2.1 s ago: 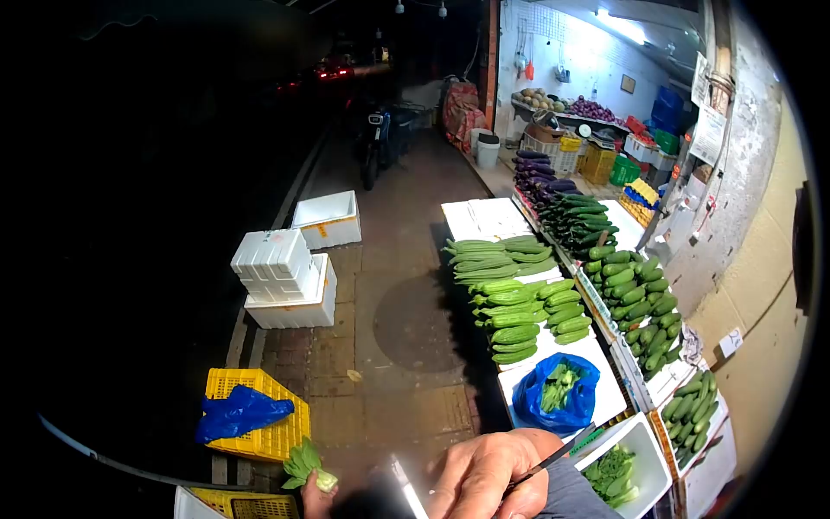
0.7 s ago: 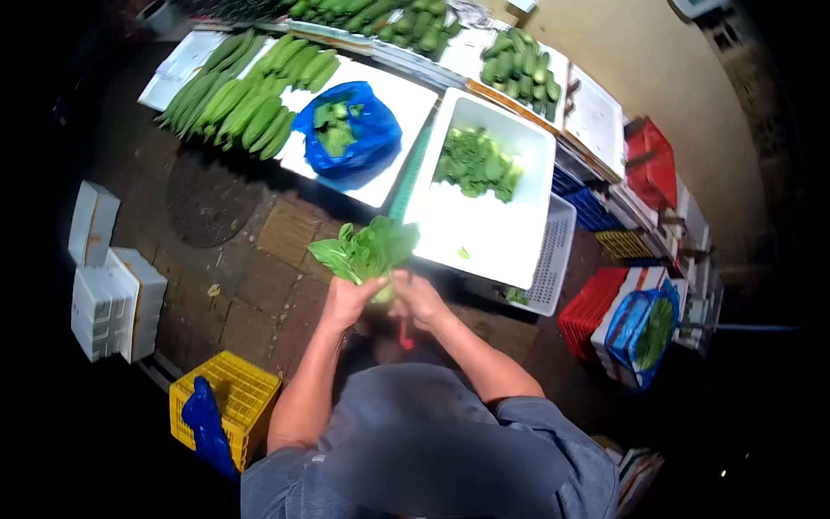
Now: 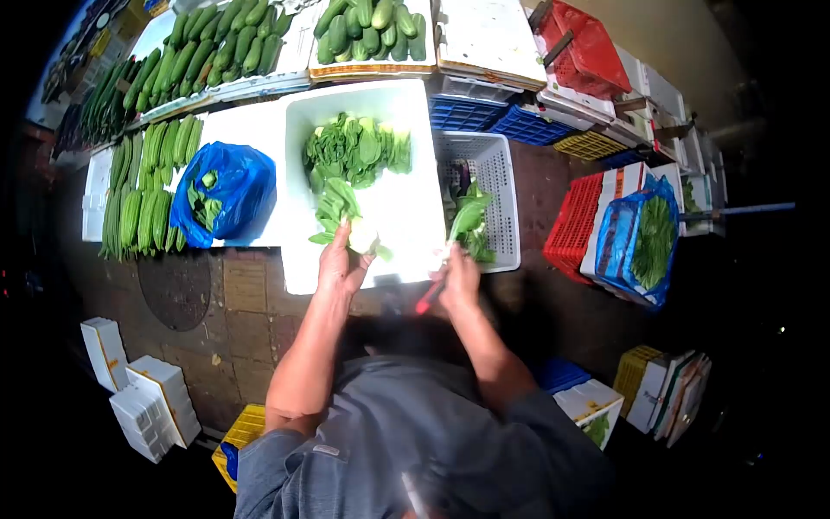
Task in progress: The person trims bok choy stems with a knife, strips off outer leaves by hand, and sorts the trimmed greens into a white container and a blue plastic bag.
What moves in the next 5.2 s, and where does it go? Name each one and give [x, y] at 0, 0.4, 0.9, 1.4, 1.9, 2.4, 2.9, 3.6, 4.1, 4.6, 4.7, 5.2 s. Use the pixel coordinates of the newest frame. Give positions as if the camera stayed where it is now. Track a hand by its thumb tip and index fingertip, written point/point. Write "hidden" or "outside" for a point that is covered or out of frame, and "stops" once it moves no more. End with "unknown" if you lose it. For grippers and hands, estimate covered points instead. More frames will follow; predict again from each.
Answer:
knife with red-tipped handle: [432, 291] [409, 253] [369, 255] [402, 225] [463, 217] [476, 268] [265, 209] [234, 170] [228, 164] [227, 158] [244, 164] [330, 192]
blue plastic bag of bok choy: [224, 193] [224, 193] [224, 193] [224, 193] [224, 193] [224, 193] [224, 193] [216, 189] [213, 187] [210, 183] [211, 183] [223, 191]
bok choy head: [344, 218] [382, 220] [374, 233] [394, 218] [428, 209] [334, 173] [176, 236] [170, 201] [226, 193] [239, 173] hidden hidden
left hand: [342, 219]/[356, 222] [369, 207]/[386, 214] [370, 208]/[382, 221] [396, 198]/[403, 213] [432, 193]/[438, 203] [344, 172]/[348, 179] [183, 230]/[188, 232] [180, 197]/[183, 198] [239, 182]/[239, 197] [253, 178]/[251, 178] [250, 176]/[248, 176] [200, 196]/[202, 197]
right hand: [452, 244]/[443, 247] [412, 263]/[426, 231] [374, 265]/[389, 222] [410, 240]/[415, 207] [472, 220]/[470, 200] [485, 219]/[471, 232] [247, 196]/[248, 192] [222, 150]/[225, 151] [219, 147]/[222, 147] [217, 144]/[222, 146] [221, 142]/[227, 143] [326, 157]/[331, 158]

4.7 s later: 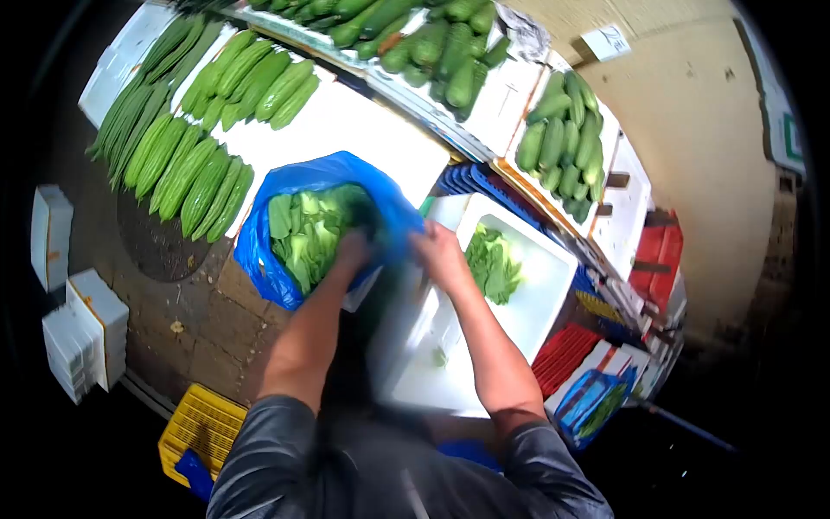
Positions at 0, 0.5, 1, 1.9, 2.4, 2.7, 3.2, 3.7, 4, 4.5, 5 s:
knife with red-tipped handle: [431, 292] [468, 335] [525, 272] [547, 332] [553, 368] [555, 390] [559, 426] [537, 418] [517, 442] [572, 427] [572, 430]
bok choy head: hidden hidden [507, 273] [538, 308] [560, 365] [582, 380] [586, 387] [600, 396] [585, 385] [575, 391] [570, 398]
bok choy leaf: hidden hidden hidden hidden hidden hidden [596, 385] [577, 380] hidden hidden hidden
left hand: [377, 243]/[369, 234] [312, 251]/[309, 246] [374, 263]/[354, 241] [474, 354]/[471, 354] [553, 373]/[555, 368] [572, 406]/[571, 393] [584, 418]/[583, 405] [593, 413]/[591, 395] [582, 387]/[584, 385] [575, 387]/[578, 385] [571, 393]/[575, 393]
right hand: [413, 237]/[413, 235] [480, 296]/[479, 292] [523, 272]/[536, 272] [536, 327]/[556, 320] [549, 409]/[572, 398] [572, 413]/[583, 404] [575, 412]/[579, 406] [567, 401]/[559, 402] [535, 420]/[524, 420] [567, 436]/[588, 414] [569, 437]/[590, 412]

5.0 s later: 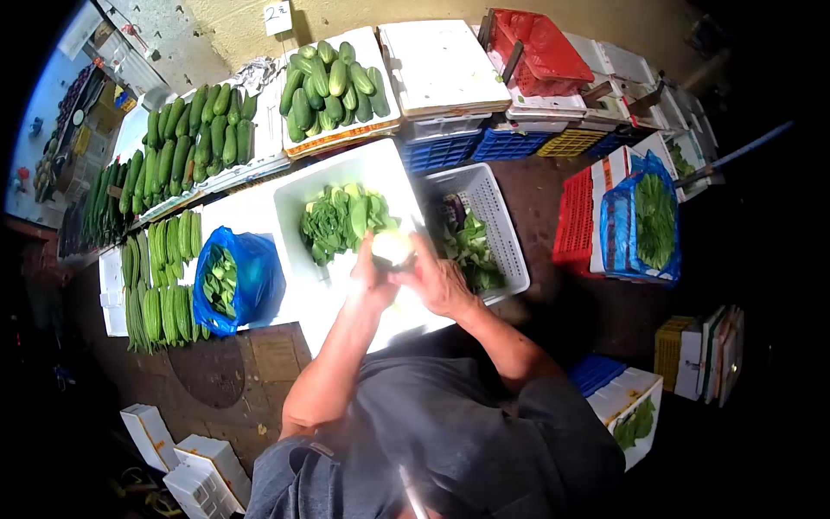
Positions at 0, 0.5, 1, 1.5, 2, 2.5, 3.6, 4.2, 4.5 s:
knife with red-tipped handle: [396, 266] [448, 279] [488, 289] [468, 300] [480, 299] [401, 294] [208, 291] [222, 311] [227, 318]
blue plastic bag of bok choy: [237, 280] [237, 280] [237, 280] [237, 280] [237, 280] [237, 280] [228, 279] [220, 277] [221, 274]
bok choy head: [386, 239] [394, 247] [409, 222] [420, 216] [394, 220] [370, 237] [189, 263] [211, 281] hidden
left hand: [365, 234]/[393, 230] [373, 236]/[396, 235] [396, 225]/[414, 223] [421, 236]/[428, 234] [403, 237]/[407, 231] [380, 279]/[373, 256] [194, 323]/[197, 323] [176, 314]/[178, 310] [177, 311]/[180, 309]
right hand: [398, 277]/[414, 232] [418, 271]/[420, 237] [491, 248]/[480, 247] [445, 248]/[445, 254] [488, 255]/[485, 256] [381, 253]/[383, 231] [194, 264]/[194, 259] [210, 290]/[214, 284] [206, 301]/[210, 299]

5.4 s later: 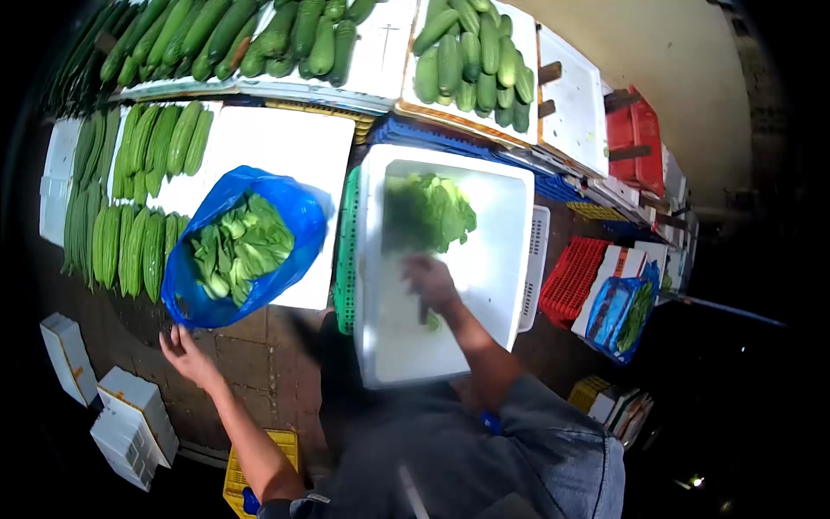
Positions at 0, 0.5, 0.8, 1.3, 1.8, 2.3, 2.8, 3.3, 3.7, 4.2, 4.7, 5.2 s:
knife with red-tipped handle: [423, 305] [460, 236] [475, 229] [470, 231] [476, 231] [469, 202] [518, 321] [566, 348] [586, 389] [590, 385] [589, 381] [593, 375]
bok choy head: hidden hidden hidden hidden [450, 214] [446, 216] [483, 277] [546, 335] [577, 370] [581, 373] stops
left hand: [181, 330]/[165, 331] [337, 358]/[334, 353] [376, 348]/[373, 342] [364, 353]/[361, 348] [382, 342]/[379, 335] [364, 348]/[363, 342] [454, 286]/[460, 278] [546, 355]/[547, 316] [566, 387]/[586, 352] [572, 391]/[589, 356] stops
right hand: [404, 269]/[399, 263] [456, 218]/[464, 218] [472, 215]/[475, 214] [471, 216]/[471, 218] [466, 210]/[473, 208] [470, 205]/[472, 203] [514, 302]/[514, 300] [565, 365]/[574, 331] [589, 400]/[599, 354] [595, 393]/[598, 360] [593, 391]/[593, 361] [594, 387]/[589, 363]

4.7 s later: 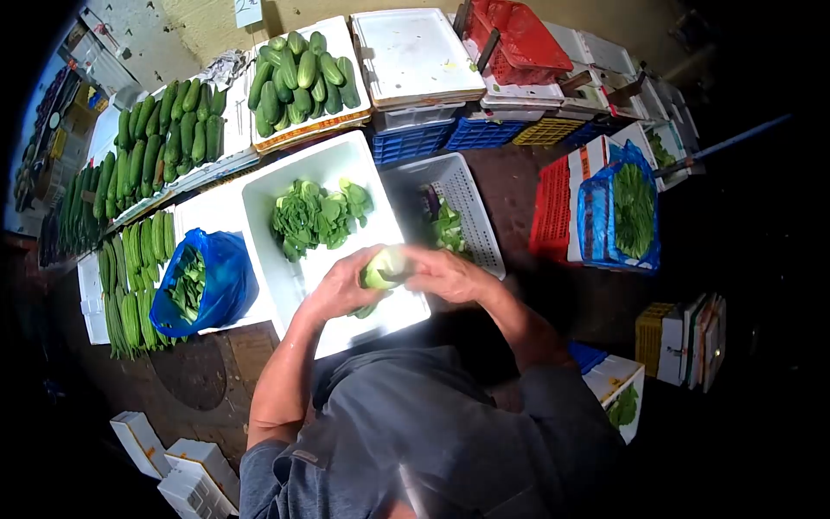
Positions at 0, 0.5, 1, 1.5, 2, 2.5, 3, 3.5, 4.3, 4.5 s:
knife with red-tipped handle: [394, 275] [415, 268] [484, 302] [453, 255] [478, 290] [481, 247] [442, 226] [431, 238] hidden hidden
bok choy head: [383, 271] [390, 274] [415, 272] [418, 277] [401, 301] [404, 283] [425, 272] [395, 266] [373, 277] [376, 279]
bok choy leaf: hidden hidden hidden hidden [445, 284] [459, 239] hidden hidden hidden hidden
bok choy leaf: hidden hidden hidden hidden hidden hidden hidden hidden [418, 277] [437, 273]
left hand: [387, 293]/[390, 253] [395, 294]/[395, 251] [416, 291]/[422, 246] [421, 262]/[428, 243] [413, 274]/[422, 269] [401, 252]/[407, 242] [399, 239]/[404, 230] [384, 241]/[383, 224] [396, 275]/[393, 245] [397, 284]/[398, 251]
right hand: [410, 286]/[392, 250] [418, 283]/[403, 257] [448, 269]/[432, 250] [438, 259]/[438, 247] [442, 256]/[434, 246] [462, 246]/[469, 238] [431, 243]/[419, 231] [405, 239]/[408, 233] [408, 260]/[404, 239] [433, 254]/[430, 234]

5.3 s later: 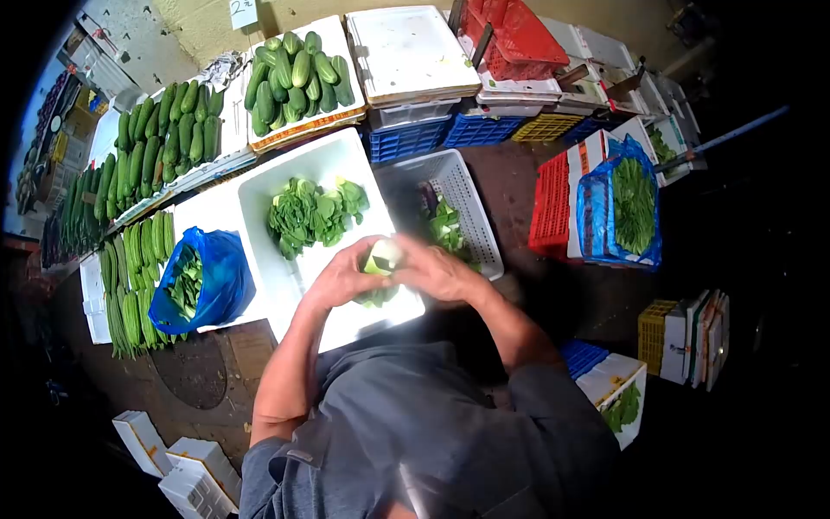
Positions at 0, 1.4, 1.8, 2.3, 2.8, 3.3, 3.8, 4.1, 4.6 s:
knife with red-tipped handle: [386, 263] [448, 286] [451, 289] [420, 302] [417, 294] [407, 293] [346, 217] [350, 195] [353, 213]
blue plastic bag of bok choy: [202, 279] [202, 279] [202, 279] [202, 279] [200, 280] [191, 269] stops
bok choy head: [380, 269] [240, 299] [182, 305] [200, 268] hidden hidden hidden hidden hidden
left hand: [390, 280]/[392, 241] [210, 281]/[225, 273] [164, 287]/[171, 286] [193, 250]/[196, 259] [199, 231]/[199, 236] [183, 238]/[185, 235] [185, 243]/[183, 240] [185, 281]/[185, 279] [276, 263]/[278, 259]
right hand: [397, 276]/[392, 238] [463, 246]/[450, 264] [468, 253]/[449, 272] [421, 261]/[420, 277] [417, 266]/[414, 281] [408, 245]/[404, 256] [333, 204]/[341, 204] [347, 192]/[357, 189] [342, 203]/[347, 204]

